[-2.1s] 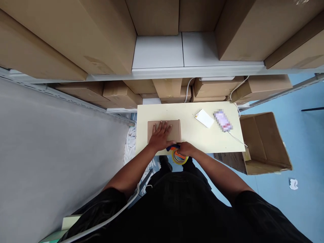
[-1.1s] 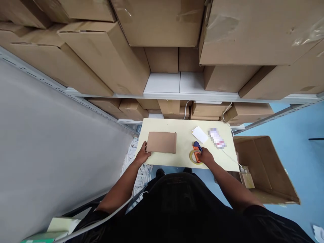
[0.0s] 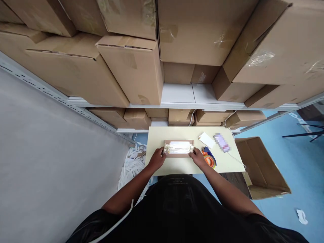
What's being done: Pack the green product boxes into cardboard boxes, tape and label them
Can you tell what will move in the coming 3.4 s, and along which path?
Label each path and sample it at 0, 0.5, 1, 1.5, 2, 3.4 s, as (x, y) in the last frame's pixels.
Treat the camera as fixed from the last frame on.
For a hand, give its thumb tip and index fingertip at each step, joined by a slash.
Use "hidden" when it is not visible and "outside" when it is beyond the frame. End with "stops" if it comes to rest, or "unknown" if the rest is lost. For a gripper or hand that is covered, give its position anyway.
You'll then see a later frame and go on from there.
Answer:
small brown cardboard box with taped label: (179, 148) (179, 146) (179, 146) (179, 146) (179, 145) (293, 161)
blue and orange tape dispenser: (208, 158) (208, 158) (205, 123) (191, 91) stops
left hand: (166, 154)/(166, 148) (167, 153)/(163, 146) (160, 154)/(159, 151) (162, 158)/(161, 154) (166, 152)/(164, 146) (276, 154)/(266, 144)
right hand: (190, 153)/(190, 152) (211, 159)/(214, 158) (211, 127)/(211, 124) (197, 90)/(202, 94) (194, 148)/(193, 146) outside/(304, 172)

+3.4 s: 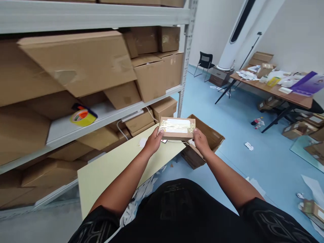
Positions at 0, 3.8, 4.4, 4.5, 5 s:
left hand: (162, 131)/(161, 126) outside outside outside outside
right hand: (199, 129)/(195, 128) outside outside outside outside

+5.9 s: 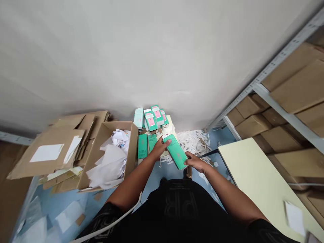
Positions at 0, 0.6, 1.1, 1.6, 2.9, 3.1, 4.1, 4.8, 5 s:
green product box: (176, 151) (238, 167) (290, 191) (282, 179) (276, 176) (275, 175) (277, 177) (276, 180) (273, 181)
left hand: (170, 140)/(168, 135) (222, 151)/(218, 150) (258, 180)/(250, 175) (280, 184)/(281, 174) (273, 175)/(274, 172) (274, 173)/(275, 171) (271, 177)/(274, 177) (280, 184)/(277, 176) (284, 183)/(285, 178)
right hand: (185, 163)/(184, 159) (259, 183)/(258, 178) (296, 194)/(302, 190) (266, 178)/(289, 180) (274, 179)/(279, 178) (272, 175)/(279, 178) (277, 178)/(281, 180) (268, 181)/(282, 180) (267, 181)/(280, 180)

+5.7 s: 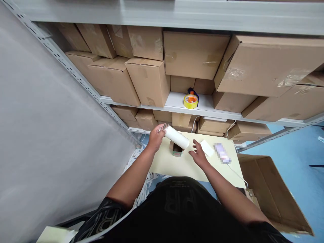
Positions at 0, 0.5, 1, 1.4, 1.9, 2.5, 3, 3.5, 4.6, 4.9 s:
green product box: (177, 148) (177, 148) (177, 148) (177, 148) (177, 148) (177, 148) (177, 148) (178, 136) (182, 144) (184, 145)
white bottle with metal cap: (176, 137) (183, 141) (183, 146) (188, 148) (194, 147) (193, 151) (197, 150) (208, 160) (206, 157) (205, 156)
left hand: (165, 130)/(167, 125) (177, 139)/(177, 134) (181, 141)/(178, 137) (194, 146)/(186, 141) (198, 146)/(190, 140) (196, 151)/(190, 144) (185, 142)/(185, 142) (180, 133)/(176, 133) (180, 134)/(178, 136) (180, 136)/(179, 138)
right hand: (188, 149)/(192, 139) (188, 155)/(192, 145) (190, 162)/(192, 149) (193, 163)/(195, 149) (201, 161)/(200, 149) (203, 154)/(201, 145) (196, 141)/(198, 136) (207, 152)/(213, 148) (206, 150)/(210, 146) (208, 147)/(211, 144)

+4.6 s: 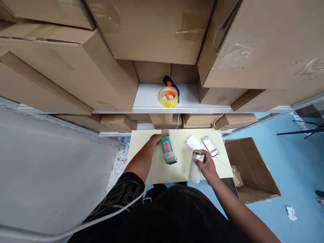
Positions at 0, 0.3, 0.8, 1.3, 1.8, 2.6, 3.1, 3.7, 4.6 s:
green product box: (168, 148) (170, 152) (171, 152) (174, 151) (175, 150) (177, 150) (175, 150) (176, 151) (147, 136)
white bottle with metal cap: (196, 167) (195, 166) (178, 149) (175, 153) hidden hidden hidden hidden hidden
left hand: (164, 135)/(162, 139) (163, 141)/(163, 144) (167, 158)/(167, 160) (168, 160)/(169, 160) (169, 153)/(169, 147) (174, 157)/(175, 153) (169, 158)/(173, 154) (171, 160)/(174, 157) (179, 162)/(167, 147)
right hand: (195, 159)/(199, 151) (198, 155)/(200, 148) (179, 150)/(184, 136) (176, 162)/(176, 146) (178, 161)/(176, 153) (179, 160)/(182, 150) (179, 157)/(177, 153) (180, 161)/(179, 155) (185, 163)/(182, 156)

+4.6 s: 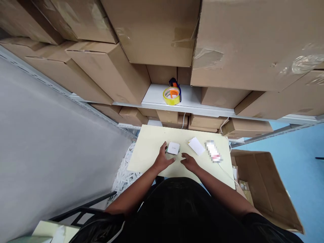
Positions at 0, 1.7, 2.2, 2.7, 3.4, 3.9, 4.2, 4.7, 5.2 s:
blue and orange tape dispenser: (172, 92) (174, 95) (182, 156) (186, 161) (181, 211) hidden hidden hidden hidden
left hand: (174, 158)/(166, 142) (144, 152)/(146, 151) (150, 161)/(152, 160) (150, 194)/(152, 191) outside outside outside unknown
right hand: (182, 161)/(181, 154) (179, 100)/(183, 97) (187, 159)/(188, 156) (191, 163)/(194, 157) (130, 227)/(135, 208) outside outside outside outside

